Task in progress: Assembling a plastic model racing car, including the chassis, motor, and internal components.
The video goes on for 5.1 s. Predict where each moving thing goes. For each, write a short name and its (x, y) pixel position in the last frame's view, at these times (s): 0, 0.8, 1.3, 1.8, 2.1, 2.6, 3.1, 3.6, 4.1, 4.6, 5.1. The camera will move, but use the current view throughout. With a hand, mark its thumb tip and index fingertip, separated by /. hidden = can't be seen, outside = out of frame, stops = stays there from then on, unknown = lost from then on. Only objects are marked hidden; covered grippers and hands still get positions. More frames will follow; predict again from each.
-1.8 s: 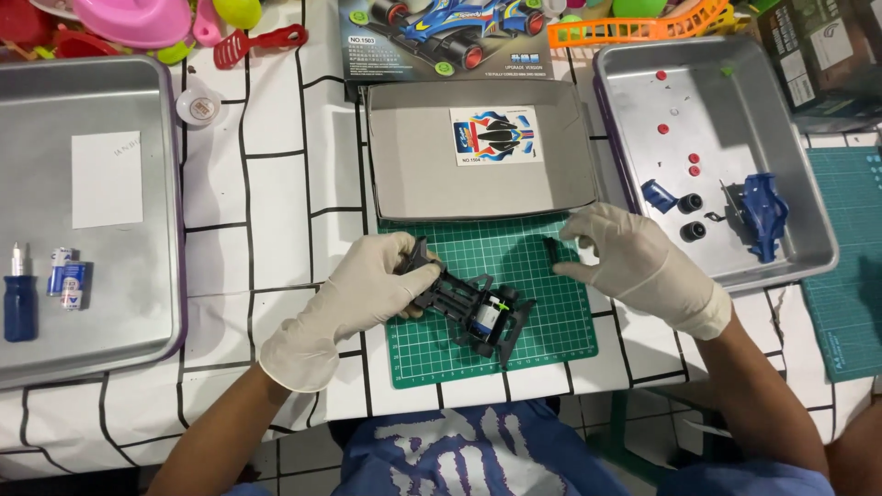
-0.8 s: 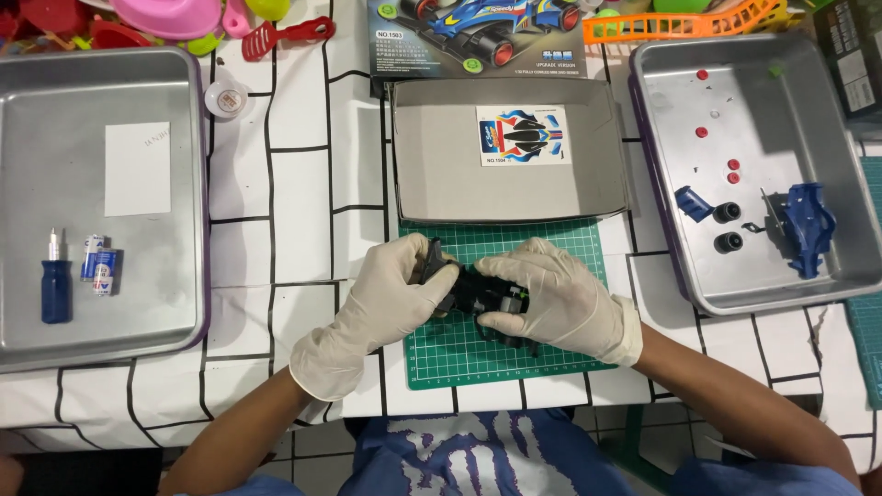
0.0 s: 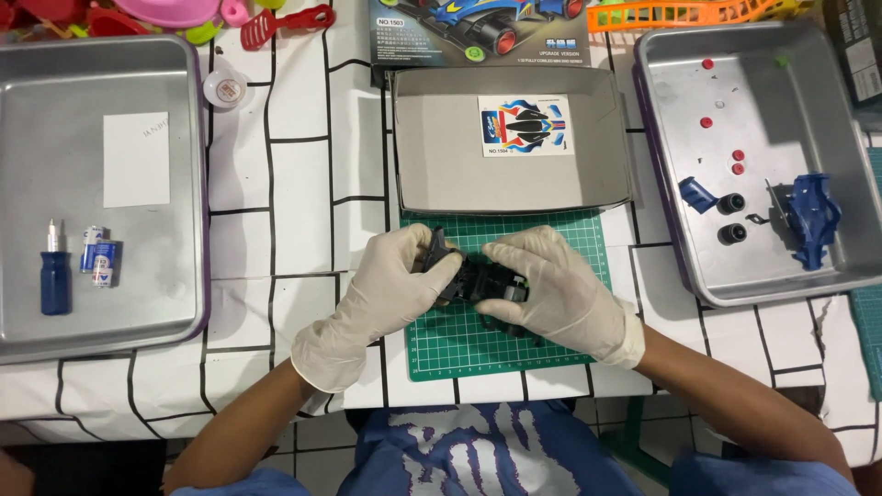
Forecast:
black model car chassis with motor: (477, 282) (489, 287) (486, 285) (498, 287) (516, 298) (494, 284) stops
black model car wheel: (732, 234) (732, 234) (732, 234) (742, 222) (580, 268) (551, 268) (519, 269) (483, 269) hidden hidden hidden
thin metal axle: (773, 197) (776, 188) hidden hidden hidden (518, 246) (531, 267) hidden hidden hidden hidden
left hand: (459, 257)/(453, 261) (468, 291)/(453, 235) (465, 286)/(447, 231) (458, 263)/(432, 229) (514, 275)/(497, 236) (509, 254)/(518, 200) (501, 271)/(514, 235) (483, 274)/(494, 243) (495, 320)/(508, 293) (471, 321)/(473, 308) (450, 340)/(461, 325)
right hand: (478, 305)/(490, 254) (782, 204)/(785, 200) (795, 215)/(772, 214) (737, 237)/(740, 210) (582, 291)/(570, 250) (516, 262)/(509, 223) (526, 283)/(529, 260) (552, 274)/(555, 264) (571, 280)/(551, 271) (533, 363)/(509, 327) (540, 331)/(530, 318)

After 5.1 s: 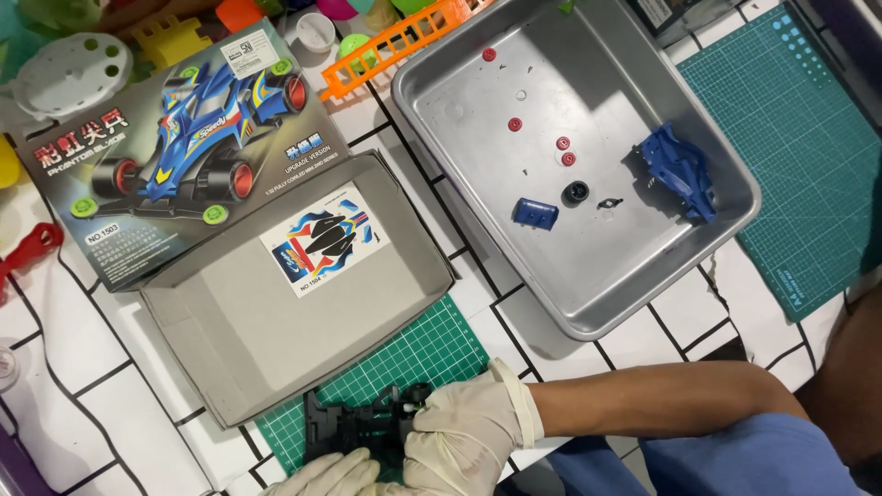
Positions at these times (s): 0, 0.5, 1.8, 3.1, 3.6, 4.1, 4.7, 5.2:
left hand: (368, 485)/(374, 461) (363, 482)/(375, 454) (373, 479)/(378, 449) (372, 479)/(379, 447) (357, 481)/(334, 457) outside/(332, 463) outside/(331, 492) outside/(327, 489)
right hand: (425, 476)/(419, 452) (431, 494)/(418, 472) outside/(409, 478) (394, 476)/(362, 468) (398, 435)/(361, 457) (372, 462)/(372, 451) (404, 449)/(380, 460) (410, 488)/(380, 471)

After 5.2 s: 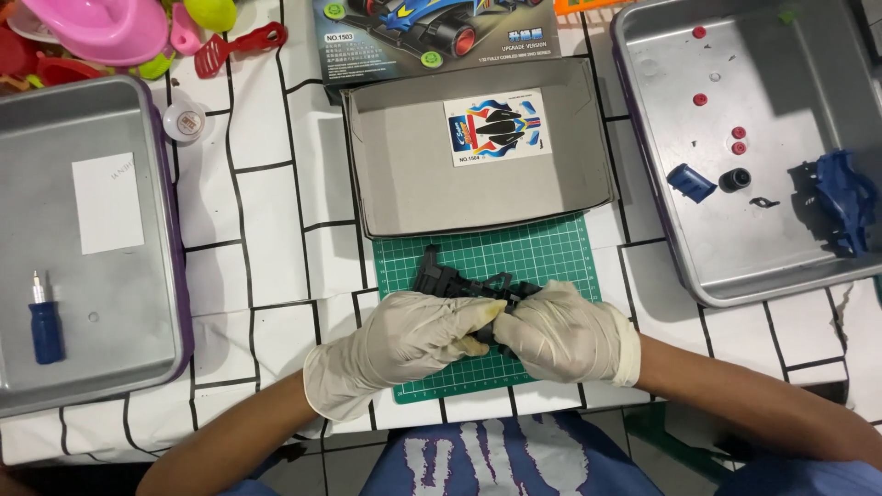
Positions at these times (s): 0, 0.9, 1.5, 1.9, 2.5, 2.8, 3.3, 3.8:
black model car chassis with motor: (475, 289) (483, 309) (471, 329) (491, 325) (519, 323) (524, 320) (524, 311) (520, 312)
black model car wheel: hidden (537, 276) (533, 253) (543, 251) (534, 272) (521, 263) (491, 270) (486, 270)
thin metal axle: hidden (520, 247) (514, 285) (496, 280) (505, 296) (498, 290) (490, 281) hidden
left hand: (480, 328)/(481, 286) (464, 328)/(449, 266) (434, 331)/(405, 245) (466, 318)/(460, 278) (495, 323)/(492, 287) (495, 327)/(491, 271) (488, 317)/(493, 280) (469, 304)/(481, 248)
right hand: (520, 342)/(497, 318) (545, 280)/(534, 252) (523, 265)/(514, 240) (541, 265)/(522, 226) (532, 283)/(514, 255) (517, 275)/(503, 248) (498, 270)/(484, 251) (487, 268)/(488, 258)

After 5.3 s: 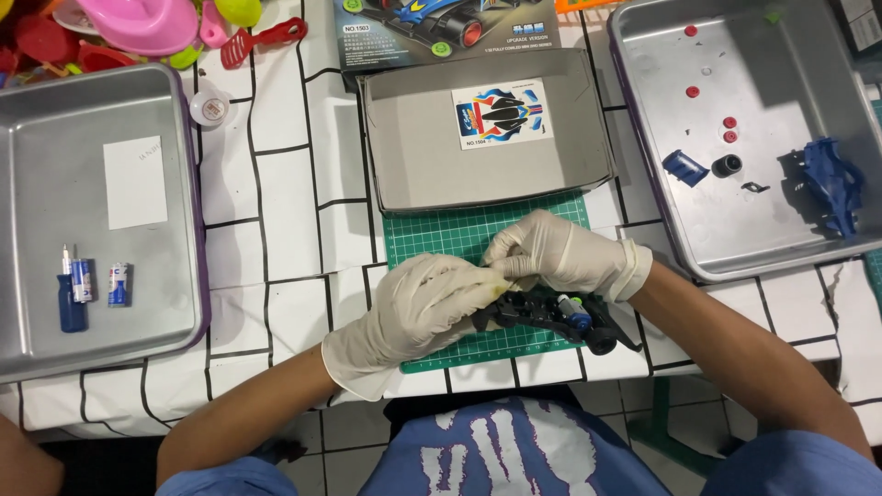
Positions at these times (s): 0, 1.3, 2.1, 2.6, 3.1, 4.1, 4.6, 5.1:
black model car chassis with motor: (542, 310) (522, 310) (518, 292) (535, 310) (540, 329) (528, 402) (528, 284) (527, 280)
left hand: (498, 316)/(502, 288) (469, 309)/(487, 290) (462, 302)/(470, 286) (492, 311)/(485, 313) (490, 335)/(489, 325) (460, 373)/(486, 365) (460, 305)/(480, 279) (470, 300)/(472, 283)
right hand: (487, 269)/(487, 270) (526, 228)/(508, 246) (477, 265)/(471, 261) (488, 273)/(472, 266) (500, 293)/(473, 302) (503, 289)/(476, 338) (468, 264)/(467, 272) (460, 249)/(471, 266)

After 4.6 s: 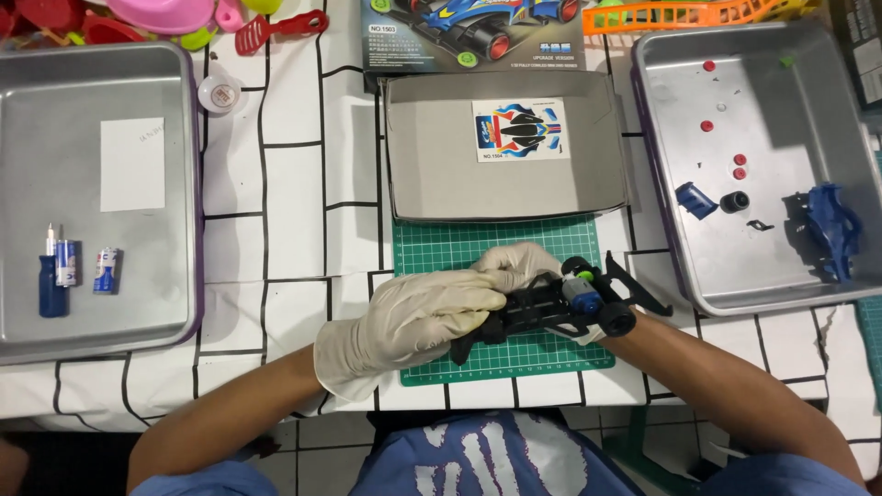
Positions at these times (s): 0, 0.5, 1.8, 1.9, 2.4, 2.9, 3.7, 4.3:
black model car chassis with motor: (537, 306) (539, 302) (526, 280) (527, 281) (474, 290) (507, 318) (542, 335) (516, 316)
black model car wheel: (735, 201) (735, 201) (735, 201) (735, 201) (735, 201) (692, 232) (615, 288) (528, 283)
left hand: (470, 323)/(492, 298) (482, 320)/(486, 303) (466, 302)/(480, 285) (464, 306)/(479, 285) (436, 318)/(438, 312) (466, 361)/(473, 361) (523, 389)/(559, 285) (516, 358)/(516, 280)
right hand: (475, 279)/(473, 286) (470, 264)/(480, 282) (471, 277)/(463, 280) (486, 279)/(470, 277) (685, 310)/(664, 303) (744, 211)/(752, 204) (611, 310)/(613, 282) (533, 286)/(525, 275)

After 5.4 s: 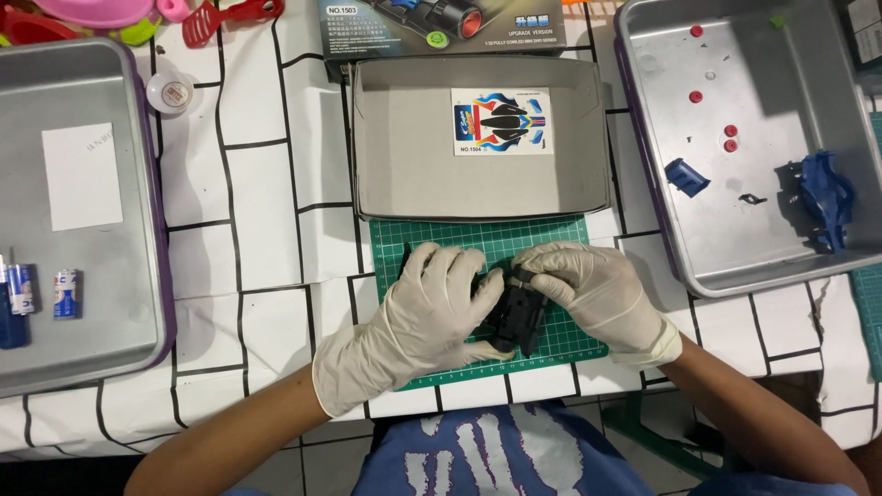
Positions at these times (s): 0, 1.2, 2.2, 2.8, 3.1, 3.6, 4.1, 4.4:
black model car chassis with motor: (507, 311) (504, 310) (470, 293) (469, 302) (442, 307) (463, 309) (469, 301) (469, 301)
black model car wheel: (521, 277) (517, 276) (511, 261) (504, 263) (459, 248) (432, 265) (437, 289) (437, 289)
blue car body shell: (825, 198) (825, 198) (825, 198) (825, 198) (834, 177) (858, 148) (525, 289) (498, 309)
left hand: (515, 343)/(497, 274) (506, 338)/(494, 279) (458, 357)/(438, 235) (456, 361)/(415, 246) (425, 393)/(385, 296) (523, 400)/(423, 306) (560, 383)/(535, 327) (506, 376)/(506, 307)
right hand: (524, 275)/(521, 269) (516, 275)/(515, 268) (495, 345)/(505, 255) (527, 361)/(543, 236) (838, 196)/(856, 179) (859, 186)/(858, 206) (564, 333)/(559, 326) (713, 200)/(720, 179)

